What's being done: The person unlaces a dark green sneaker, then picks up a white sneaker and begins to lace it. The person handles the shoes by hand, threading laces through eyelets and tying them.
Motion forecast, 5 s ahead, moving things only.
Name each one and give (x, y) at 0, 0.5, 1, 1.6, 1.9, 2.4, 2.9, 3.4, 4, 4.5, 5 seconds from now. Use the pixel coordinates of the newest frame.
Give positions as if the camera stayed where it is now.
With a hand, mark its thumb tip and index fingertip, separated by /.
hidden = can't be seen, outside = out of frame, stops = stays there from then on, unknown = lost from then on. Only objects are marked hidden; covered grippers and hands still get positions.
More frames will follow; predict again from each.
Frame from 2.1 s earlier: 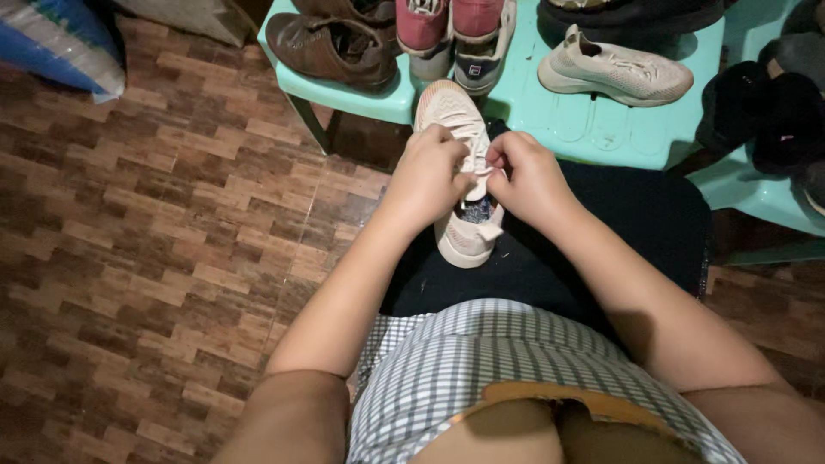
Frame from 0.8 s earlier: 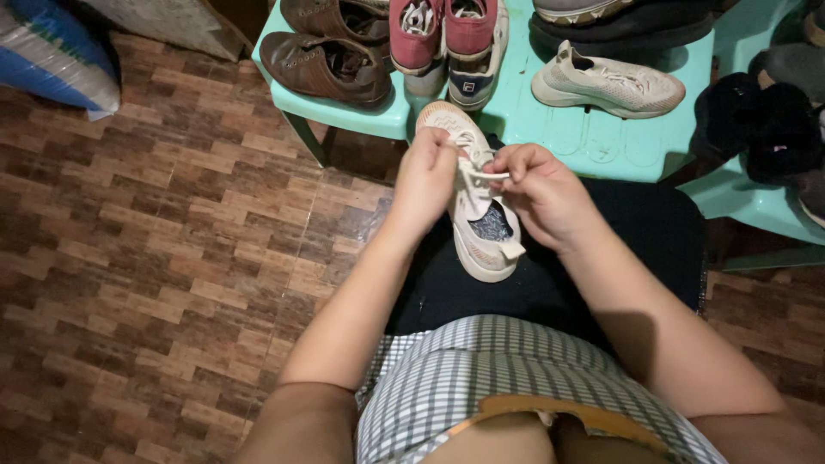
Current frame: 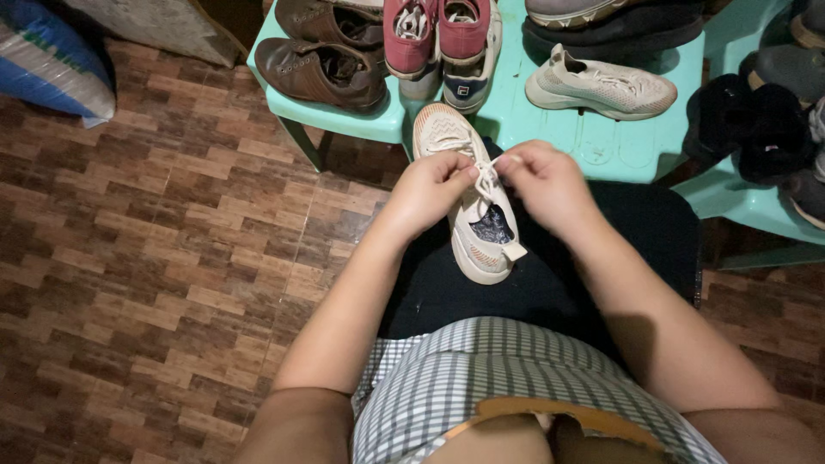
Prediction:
white knit sneaker: (468, 193) (463, 191) (456, 182) (478, 188) (478, 183) (481, 187) (473, 178) (481, 179) (468, 177) (463, 184) (464, 183)
white shoelace: (482, 173) (475, 178) (455, 148) (471, 160) (510, 162) (488, 157) (508, 169) (451, 153) (475, 154) (477, 152) (462, 142)
left hand: (475, 174)/(473, 177) (476, 187)/(484, 180) (385, 135)/(375, 110) (441, 174)/(422, 169) (497, 173)/(494, 168) (475, 157)/(471, 151) (497, 173)/(491, 159) (371, 132)/(379, 111) (465, 142)/(463, 144) (475, 153)/(468, 144) (478, 152)/(470, 156)
right hand: (509, 164)/(505, 169) (493, 197)/(503, 162) (508, 160)/(520, 173) (509, 192)/(543, 157) (507, 187)/(518, 176) (517, 174)/(525, 177) (511, 172)/(518, 172) (515, 174)/(522, 172) (500, 174)/(509, 169) (489, 166)/(492, 161) (490, 182)/(494, 176)

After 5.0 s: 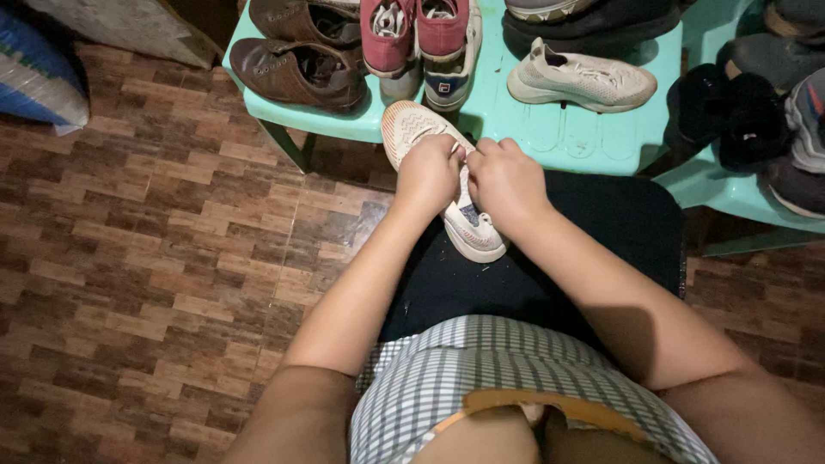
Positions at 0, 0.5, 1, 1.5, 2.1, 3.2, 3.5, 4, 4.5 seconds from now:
white knit sneaker: (449, 180) (450, 177) (446, 175) (443, 174) (462, 158) stops
white shoelace: (445, 139) (465, 156) (422, 154) (419, 154) (467, 134) (466, 130) (464, 128) (476, 132) (470, 130)
left hand: (461, 149)/(453, 153) (472, 175)/(458, 152) (478, 197)/(460, 206) (471, 188)/(450, 210) (453, 191)/(444, 175) (465, 167)/(450, 173) (465, 163)/(452, 165) (475, 172)/(469, 165) (470, 168)/(454, 166)
right hand: (474, 178)/(478, 172) (479, 157)/(485, 155) (488, 158)/(496, 160) (477, 165)/(485, 164) (478, 170)/(485, 167) (473, 175)/(491, 174) (478, 159)/(482, 156) (507, 134)/(503, 138) (493, 145)/(496, 133)

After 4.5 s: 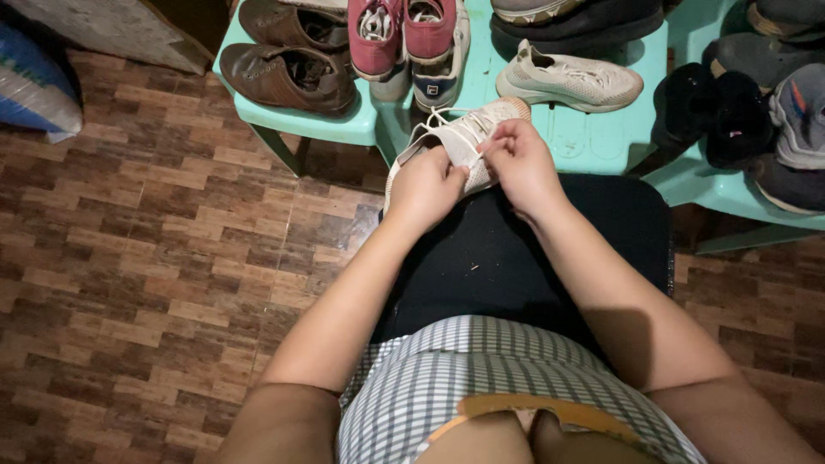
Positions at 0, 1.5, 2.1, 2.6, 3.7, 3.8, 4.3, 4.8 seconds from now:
right hand: (489, 148)/(492, 136) (471, 175)/(482, 171) (478, 169)/(484, 160) (480, 161)/(485, 166) (482, 161)/(485, 167) (479, 159)/(480, 165) (477, 166)/(482, 169) (464, 184)/(488, 183)

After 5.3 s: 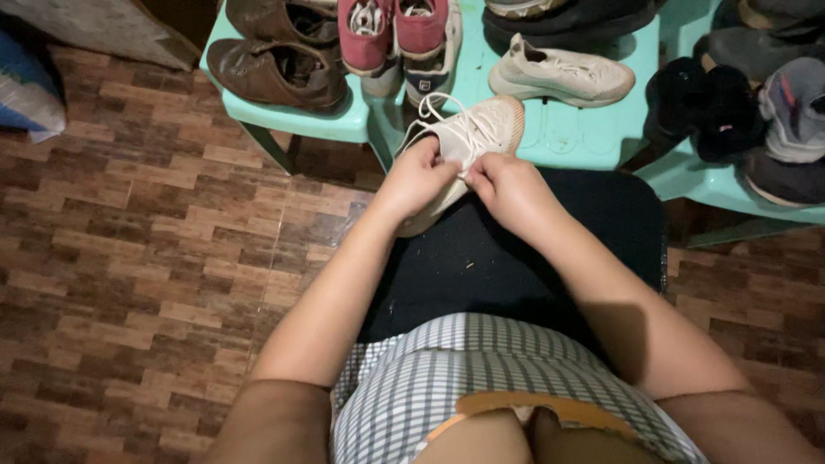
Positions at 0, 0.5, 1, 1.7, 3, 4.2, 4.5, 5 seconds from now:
left hand: (457, 165)/(453, 159) (462, 168)/(470, 154) (466, 178)/(471, 180) (462, 180)/(467, 177) (462, 172)/(462, 166) (454, 169)/(450, 165) (453, 169)/(453, 161) (460, 177)/(450, 171)
right hand: (471, 178)/(479, 177) (481, 174)/(485, 174) (478, 160)/(479, 153) (478, 192)/(484, 182) (471, 193)/(479, 163) (468, 176)/(471, 171) (459, 177)/(477, 164) (492, 135)/(488, 137)

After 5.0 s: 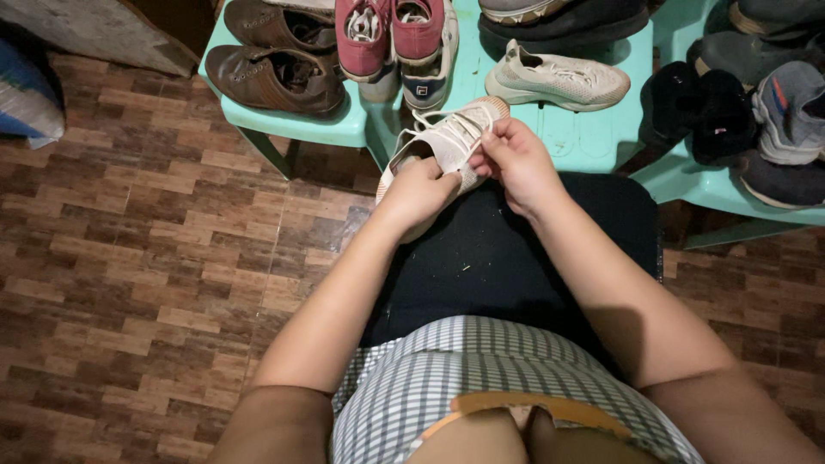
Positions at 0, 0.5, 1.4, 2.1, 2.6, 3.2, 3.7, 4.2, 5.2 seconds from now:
white knit sneaker: (446, 157) (443, 158) (452, 165) (450, 179) (448, 182) (451, 167) (438, 142) (436, 146) (448, 151)
white shoelace: (464, 130) (457, 132) (461, 131) (477, 157) (475, 168) (469, 169) (469, 171) (471, 189) (474, 185)
left hand: (455, 177)/(445, 171) (456, 164)/(447, 153) (440, 138)/(460, 144) (453, 152)/(437, 156) (449, 159)/(443, 156) (443, 128)/(426, 140) (452, 119)/(435, 140) (457, 135)/(443, 144) (456, 133)/(448, 131)
right hand: (486, 135)/(482, 137) (485, 146)/(483, 129) (479, 143)/(476, 140) (483, 166)/(482, 145) (478, 164)/(486, 141) (487, 175)/(492, 169) (468, 135)/(486, 130) (456, 133)/(451, 109) (478, 152)/(478, 131)

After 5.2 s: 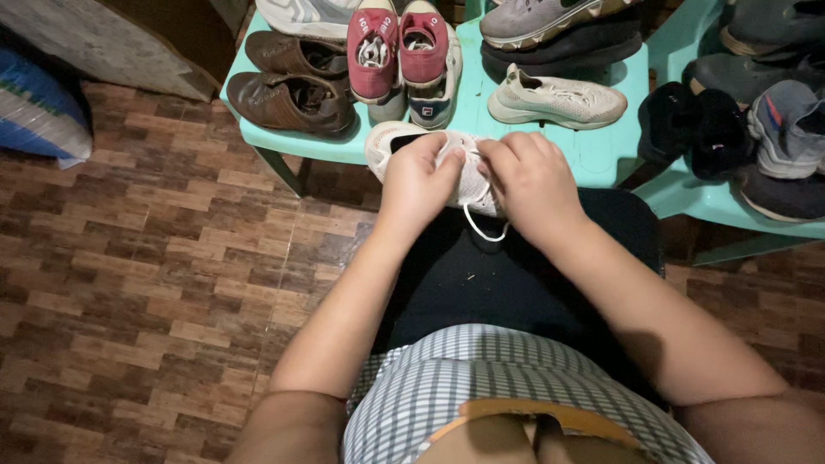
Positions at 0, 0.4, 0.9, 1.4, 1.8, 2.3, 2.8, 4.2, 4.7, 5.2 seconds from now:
white knit sneaker: (454, 168) (454, 173) (445, 188) (448, 188) (446, 187) (435, 174) (413, 159) (437, 179) (448, 181) (455, 188)
white shoelace: (480, 200) (480, 204) (480, 189) (477, 216) (477, 221) (464, 199) (467, 190) (479, 222) (485, 231) (491, 211)
left hand: (461, 151)/(454, 149) (468, 158)/(453, 144) (445, 161)/(422, 150) (455, 164)/(458, 166) (462, 174)/(460, 176) (439, 159)/(431, 167) (413, 147)/(404, 156) (459, 167)/(443, 182) (472, 173)/(463, 183) (472, 181)/(471, 172)
right hand: (482, 168)/(482, 149) (487, 166)/(483, 152) (543, 110)/(538, 108) (469, 178)/(479, 164) (476, 174)/(484, 171) (465, 189)/(483, 164) (518, 194)/(530, 190) (463, 169)/(469, 157) (480, 178)/(480, 165) (497, 157)/(498, 151)

